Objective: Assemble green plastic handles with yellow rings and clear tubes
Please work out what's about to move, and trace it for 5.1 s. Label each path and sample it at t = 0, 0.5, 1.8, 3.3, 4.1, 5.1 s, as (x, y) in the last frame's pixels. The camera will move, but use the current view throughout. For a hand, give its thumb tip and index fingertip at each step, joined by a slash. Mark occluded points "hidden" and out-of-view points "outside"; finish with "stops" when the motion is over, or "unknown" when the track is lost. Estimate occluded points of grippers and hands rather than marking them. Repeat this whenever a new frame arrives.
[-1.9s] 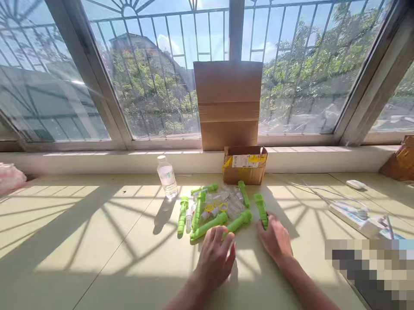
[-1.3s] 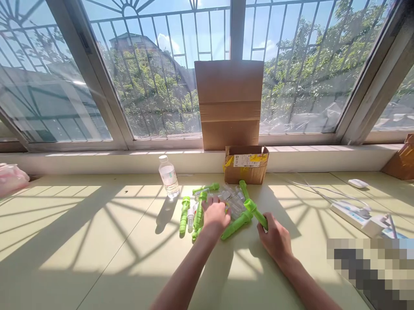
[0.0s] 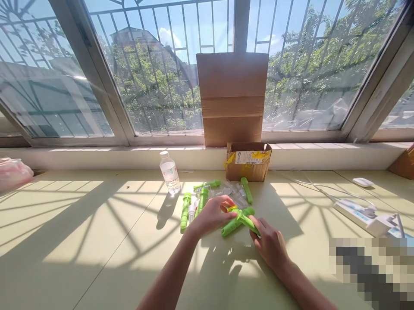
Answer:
green plastic handle: (246, 221) (249, 221) (256, 222) (253, 222) (251, 222) (251, 226)
left hand: (237, 214)/(236, 210) (238, 216)/(235, 210) (242, 212)/(236, 210) (244, 219)/(236, 208) (246, 215)/(236, 210) (247, 222)/(238, 209)
right hand: (258, 230)/(248, 219) (258, 229)/(249, 218) (255, 226)/(253, 221) (249, 227)/(248, 224) (250, 226)/(254, 240) (251, 225)/(251, 238)

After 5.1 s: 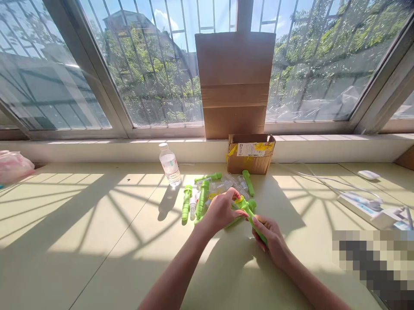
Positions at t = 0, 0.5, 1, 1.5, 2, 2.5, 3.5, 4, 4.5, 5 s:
right hand: (252, 218)/(252, 230) (250, 220)/(247, 223) (251, 218)/(254, 232) (249, 224)/(249, 217) (250, 220)/(251, 216) (247, 223)/(250, 217) (252, 219)/(248, 215) (250, 220)/(248, 222) (252, 218)/(251, 227) (251, 220)/(252, 222)

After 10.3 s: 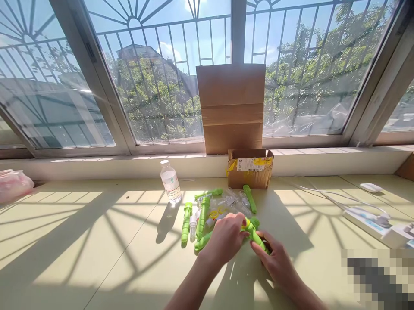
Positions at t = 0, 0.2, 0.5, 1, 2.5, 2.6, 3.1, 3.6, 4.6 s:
right hand: (252, 241)/(251, 241) (253, 241)/(251, 246) (253, 242)/(253, 252) (253, 242)/(254, 254) (253, 244)/(253, 244) stops

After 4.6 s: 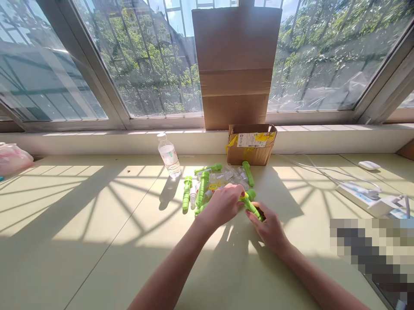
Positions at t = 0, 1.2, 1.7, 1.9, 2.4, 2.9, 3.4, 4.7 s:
right hand: (248, 212)/(248, 210) (247, 211)/(248, 211) (246, 213)/(247, 213) (246, 212)/(247, 212) (250, 209)/(250, 218) stops

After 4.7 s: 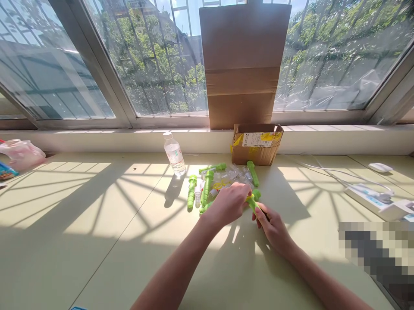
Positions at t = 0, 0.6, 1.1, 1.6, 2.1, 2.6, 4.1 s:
green plastic handle: (257, 209) (257, 211) (258, 210) (258, 211) (258, 202) stops
left hand: (246, 201)/(248, 199) (246, 202)/(248, 199) (247, 203)/(248, 199) (248, 203)/(247, 200) (251, 199)/(241, 194) (230, 181)/(228, 184) (242, 170)/(228, 160)
right hand: (256, 209)/(255, 220) (257, 208)/(256, 221) (252, 211)/(252, 213) (250, 214)/(252, 211) (260, 206)/(259, 219) (259, 205)/(259, 218) (256, 207)/(256, 216)

